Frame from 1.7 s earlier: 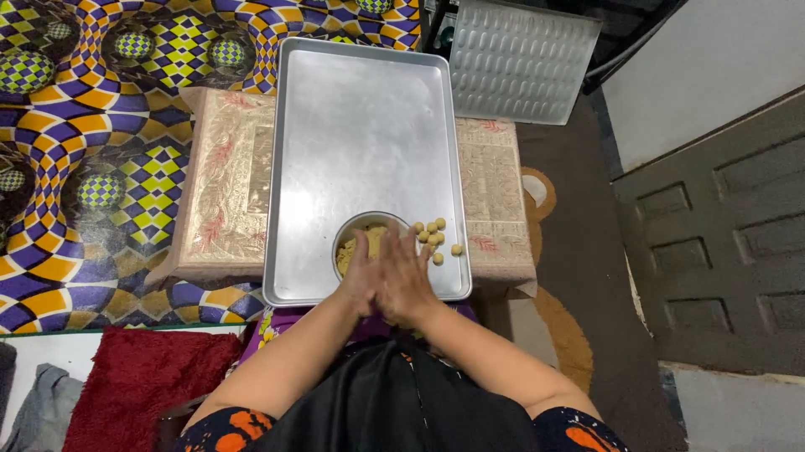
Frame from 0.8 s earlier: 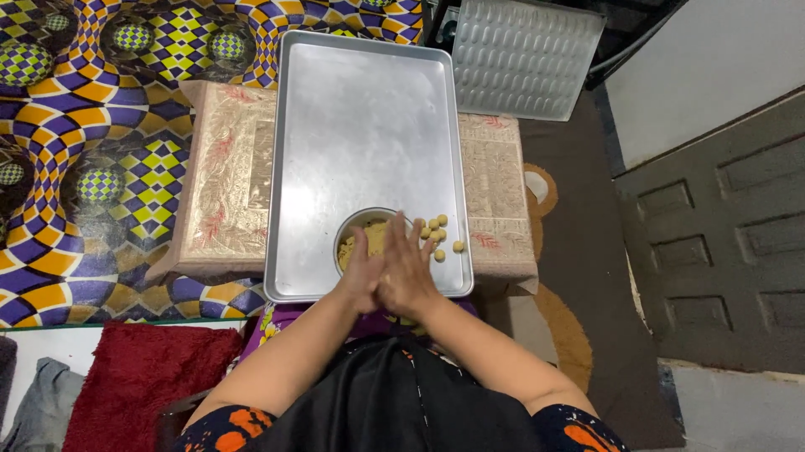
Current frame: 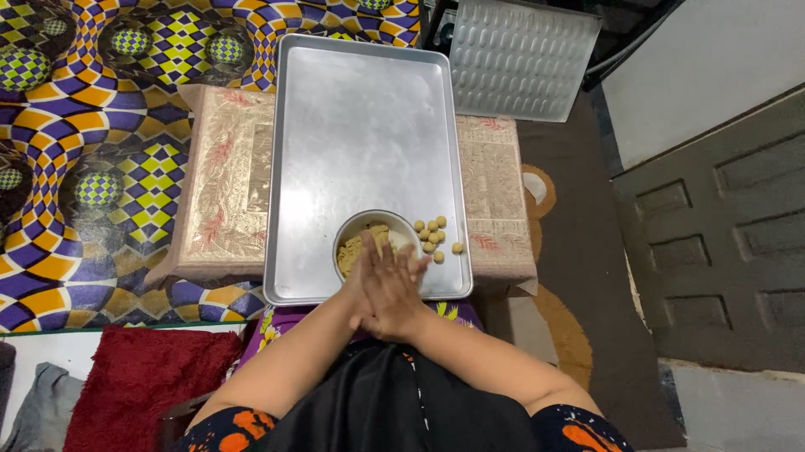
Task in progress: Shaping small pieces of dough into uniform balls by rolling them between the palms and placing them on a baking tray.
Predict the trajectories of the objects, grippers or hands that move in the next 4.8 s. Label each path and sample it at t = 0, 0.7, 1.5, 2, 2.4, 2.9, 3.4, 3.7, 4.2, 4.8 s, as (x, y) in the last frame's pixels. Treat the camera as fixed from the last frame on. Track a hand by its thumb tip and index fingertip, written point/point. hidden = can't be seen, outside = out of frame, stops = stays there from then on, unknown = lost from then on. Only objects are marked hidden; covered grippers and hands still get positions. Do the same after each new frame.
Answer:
left hand: (365, 239)/(401, 240) (356, 229)/(420, 252) (352, 230)/(398, 244) (351, 227)/(403, 229) (365, 244)/(396, 235) (357, 238)/(400, 231) (359, 286)/(379, 242) (358, 234)/(422, 253) (360, 232)/(415, 239) (358, 233)/(408, 228)
right hand: (351, 321)/(364, 248) (374, 276)/(398, 217) (351, 312)/(373, 244) (355, 303)/(373, 241) (360, 301)/(377, 241) (350, 316)/(365, 246) (364, 296)/(377, 239) (372, 271)/(392, 215) (369, 277)/(393, 216) (362, 290)/(380, 230)

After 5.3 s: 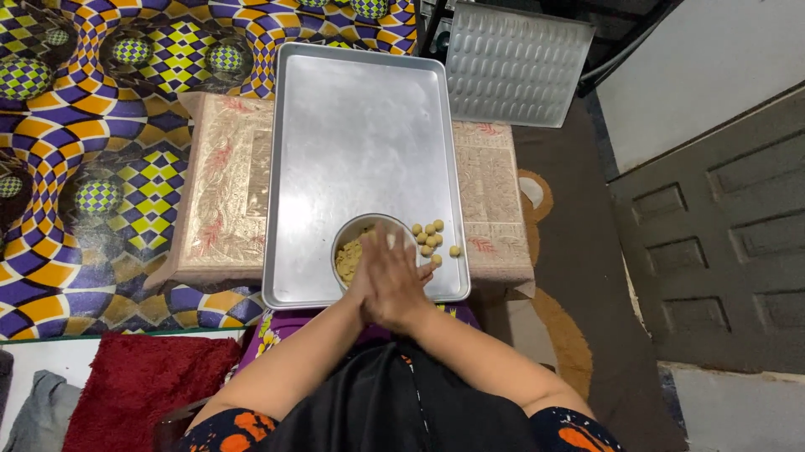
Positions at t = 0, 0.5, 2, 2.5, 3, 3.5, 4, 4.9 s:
left hand: (361, 287)/(365, 232) (360, 232)/(401, 226) (385, 269)/(404, 253) (395, 261)/(419, 252) (356, 239)/(404, 244) (346, 233)/(407, 235) (345, 234)/(404, 237) (357, 241)/(407, 242)
right hand: (361, 293)/(375, 233) (357, 290)/(369, 232) (344, 325)/(354, 254) (348, 328)/(355, 257) (353, 321)/(355, 259) (357, 326)/(358, 259) (359, 315)/(360, 258) (349, 324)/(363, 275)

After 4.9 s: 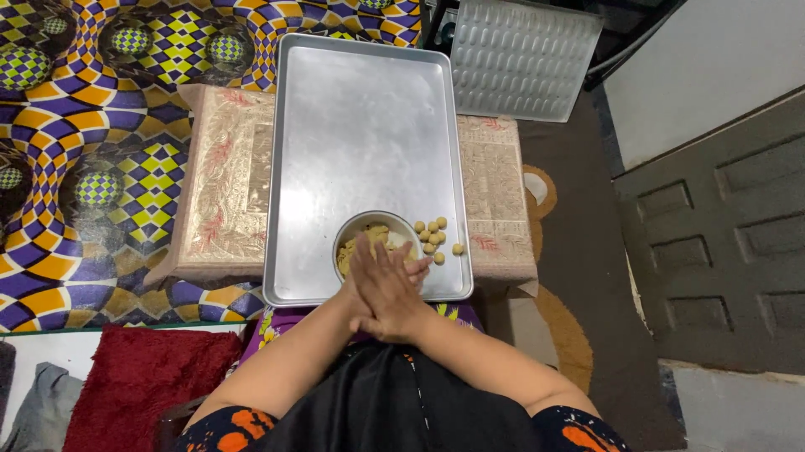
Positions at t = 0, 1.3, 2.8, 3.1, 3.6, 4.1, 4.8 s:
small yellow dough ball: hidden (374, 268) (426, 232) stops
left hand: (358, 238)/(408, 239) (338, 230)/(388, 239) (352, 232)/(350, 227) (355, 235)/(352, 230) (367, 224)/(372, 229) (372, 233)/(394, 243) (345, 224)/(399, 228)
right hand: (349, 322)/(363, 273) (378, 287)/(366, 267) (388, 267)/(386, 258) (393, 259)/(391, 252) (398, 240)/(393, 242) (374, 268)/(377, 266) (373, 266)/(401, 208)

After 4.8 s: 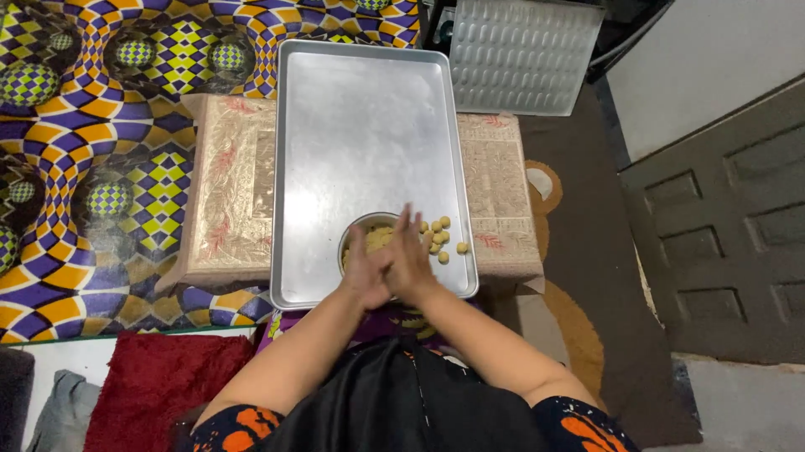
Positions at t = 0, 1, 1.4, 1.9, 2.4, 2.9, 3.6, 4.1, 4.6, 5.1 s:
left hand: (346, 227)/(400, 229) (349, 251)/(392, 217) (359, 242)/(388, 222) (347, 229)/(394, 237) (352, 230)/(392, 238) (351, 224)/(407, 234) (356, 228)/(415, 226) (371, 235)/(396, 231) (353, 230)/(401, 223) (352, 225)/(399, 232)
right hand: (375, 267)/(401, 209) (354, 296)/(383, 229) (370, 276)/(396, 219) (346, 319)/(371, 242) (361, 314)/(376, 246) (370, 303)/(387, 237) (363, 294)/(386, 229) (361, 292)/(381, 230) (350, 324)/(372, 239) (357, 316)/(375, 242)

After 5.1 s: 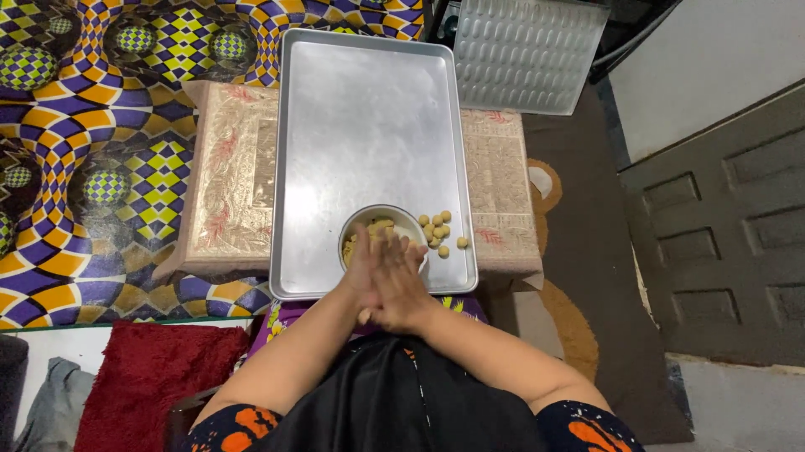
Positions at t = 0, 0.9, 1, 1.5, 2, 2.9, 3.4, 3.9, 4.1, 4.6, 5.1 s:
left hand: (355, 220)/(403, 229) (356, 223)/(405, 240) (362, 227)/(414, 248) (359, 223)/(412, 252) (361, 219)/(421, 237) (380, 234)/(405, 236) (360, 224)/(407, 236) (350, 224)/(404, 232) (370, 229)/(423, 245) (391, 248)/(396, 224) (381, 240)/(403, 235)
right hand: (359, 312)/(378, 238) (362, 302)/(378, 235) (382, 265)/(396, 218) (401, 274)/(398, 218) (386, 278)/(384, 271) (361, 295)/(382, 227) (361, 309)/(378, 241) (369, 286)/(389, 229) (375, 258)/(401, 206) (361, 293)/(385, 224) (352, 315)/(371, 240)

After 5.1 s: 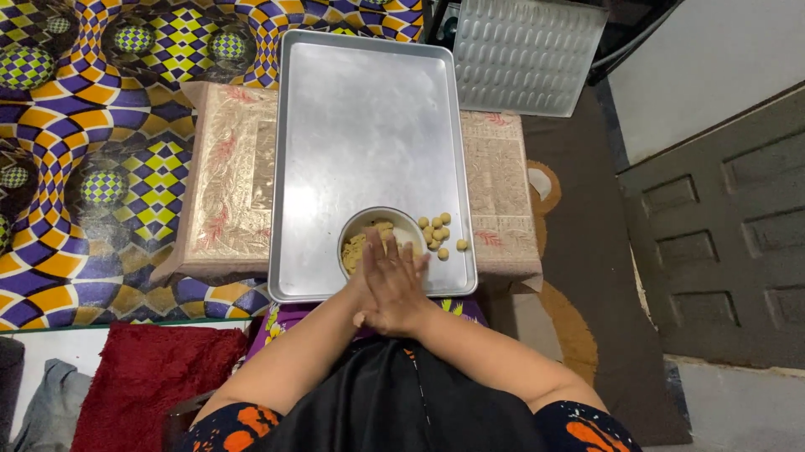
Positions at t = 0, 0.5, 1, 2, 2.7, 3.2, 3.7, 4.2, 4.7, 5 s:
left hand: (379, 241)/(401, 236) (351, 222)/(396, 238) (347, 223)/(406, 227) (344, 227)/(410, 239) (360, 219)/(413, 241) (374, 233)/(421, 235) (376, 226)/(413, 217) (363, 228)/(407, 229) (366, 229)/(403, 230) (364, 227)/(415, 238)
right hand: (351, 316)/(370, 241) (365, 305)/(374, 241) (374, 279)/(392, 226) (396, 261)/(392, 243) (398, 253)/(392, 227) (393, 264)/(404, 203) (378, 255)/(398, 207) (359, 297)/(384, 227) (367, 291)/(389, 229) (378, 270)/(401, 212)

